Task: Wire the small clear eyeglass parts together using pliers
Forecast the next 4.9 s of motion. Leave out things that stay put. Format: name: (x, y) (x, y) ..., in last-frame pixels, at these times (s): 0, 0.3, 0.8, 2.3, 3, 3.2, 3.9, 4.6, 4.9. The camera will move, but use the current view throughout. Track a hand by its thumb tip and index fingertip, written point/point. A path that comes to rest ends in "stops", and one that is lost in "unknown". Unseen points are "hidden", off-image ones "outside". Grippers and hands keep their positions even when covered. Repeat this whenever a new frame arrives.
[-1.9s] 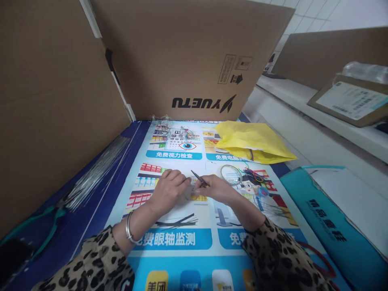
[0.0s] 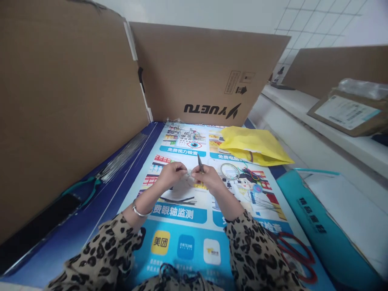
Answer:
small dark pliers: (201, 166) (202, 166) (201, 158) (201, 162) (198, 174) (198, 176) (200, 175) (202, 175) (200, 163)
small clear parts on thin wire: (189, 175) (189, 175) (188, 165) (188, 170) (180, 166) (184, 169) (187, 173) (196, 178) (187, 167)
left hand: (185, 172)/(186, 174) (186, 171)/(186, 172) (187, 162)/(186, 163) (187, 165)/(186, 167) (177, 165)/(177, 167) (181, 168)/(182, 170) (185, 172)/(183, 174) (191, 176)/(191, 177) (185, 163)/(185, 166)
right hand: (192, 175)/(194, 173) (191, 173)/(193, 172) (190, 162)/(193, 162) (191, 166)/(193, 166) (201, 181)/(202, 178) (204, 184)/(203, 179) (205, 185)/(205, 180) (203, 182)/(204, 183) (194, 171)/(194, 171)

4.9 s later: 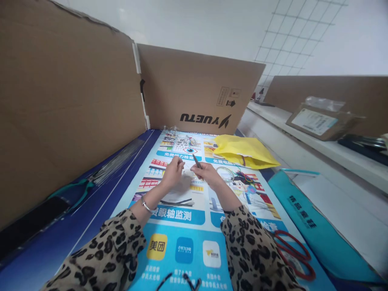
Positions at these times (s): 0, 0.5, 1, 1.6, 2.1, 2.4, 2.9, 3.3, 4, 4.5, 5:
left hand: (183, 163)/(183, 166) (187, 166)/(186, 167) (187, 169)/(185, 168) (188, 173)/(187, 173) (188, 173)/(188, 171) (188, 172)/(187, 170) (187, 170)/(186, 173) (185, 169)/(188, 171) stops

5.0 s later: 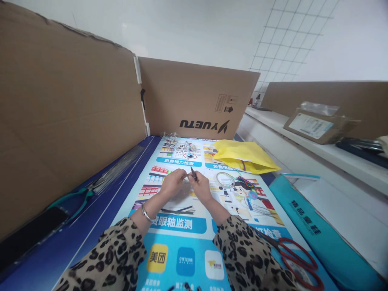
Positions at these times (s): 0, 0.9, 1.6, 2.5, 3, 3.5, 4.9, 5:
small dark pliers: (194, 175) (202, 170) stops
right hand: (190, 176)/(189, 176) (196, 171)/(196, 173) (192, 174)/(192, 175) (195, 171)/(195, 173) (194, 173)/(194, 175) (194, 173)/(190, 172) (191, 175)/(193, 175) (191, 175)/(193, 175)

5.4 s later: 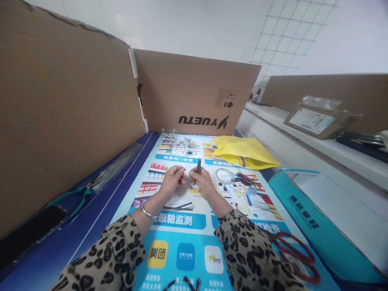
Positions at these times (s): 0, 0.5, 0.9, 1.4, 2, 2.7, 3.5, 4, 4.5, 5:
small dark pliers: (199, 167) (197, 167) (193, 173) (183, 172) (182, 178) (193, 177) (196, 172) (195, 174) (197, 172) (193, 176)
small clear parts on thin wire: (187, 176) (175, 166) (173, 166) (159, 162) (160, 163) (185, 174) (193, 178) (189, 177) (189, 175) (185, 175)
left hand: (185, 169)/(185, 171) (174, 163)/(173, 165) (172, 162)/(172, 165) (156, 157)/(157, 159) (159, 158)/(160, 161) (183, 173)/(183, 175) (191, 176)/(193, 177) (189, 175)/(187, 177) (187, 170)/(188, 175) (182, 166)/(182, 171)
right hand: (191, 172)/(193, 172) (192, 169)/(191, 170) (188, 175)/(191, 176) (184, 175)/(185, 176) (189, 183)/(186, 180) (196, 181)/(192, 177) (197, 176)/(194, 175) (192, 177)/(191, 173) (190, 176)/(191, 174) (189, 178)/(188, 174)

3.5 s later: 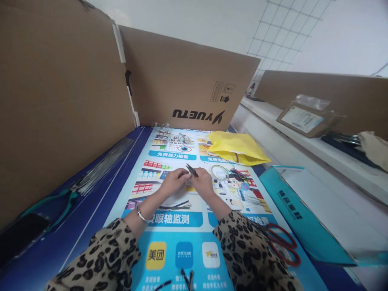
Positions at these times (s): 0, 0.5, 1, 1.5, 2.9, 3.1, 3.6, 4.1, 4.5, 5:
small dark pliers: (192, 171) (191, 173) (194, 171) (190, 175) (185, 176) (185, 176) (184, 176) (186, 177) (187, 178) (189, 175)
small clear parts on thin wire: (190, 176) (186, 176) (185, 174) (182, 175) (177, 176) (177, 176) (177, 176) (177, 176) (179, 177) (177, 176)
left hand: (188, 175)/(189, 176) (186, 174)/(183, 176) (184, 170)/(185, 174) (178, 166)/(178, 170) (178, 167)/(176, 171) (178, 167)/(176, 172) (178, 168)/(176, 173) (177, 167)/(178, 171) (180, 171)/(181, 174) (176, 169)/(177, 172)
right hand: (193, 175)/(190, 174) (189, 176)/(187, 171) (186, 175)/(187, 173) (185, 177)/(185, 173) (189, 177)/(188, 173) (189, 176)/(188, 173) (191, 175)/(189, 172) (190, 177)/(189, 175) (189, 180)/(187, 178) (191, 176)/(191, 174)

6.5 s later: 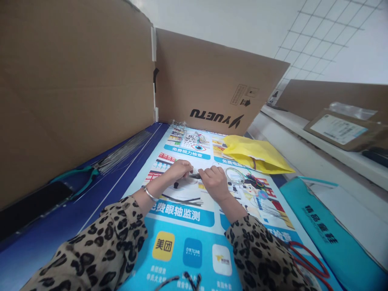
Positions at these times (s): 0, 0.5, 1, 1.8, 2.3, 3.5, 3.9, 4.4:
small dark pliers: (196, 176) (196, 176) (195, 176) (198, 178) (200, 178) (203, 174) stops
right hand: (203, 174)/(199, 171) (202, 174)/(199, 171) (202, 176)/(201, 175) (198, 181)/(200, 182) (198, 181)/(200, 182) (201, 176)/(204, 179) stops

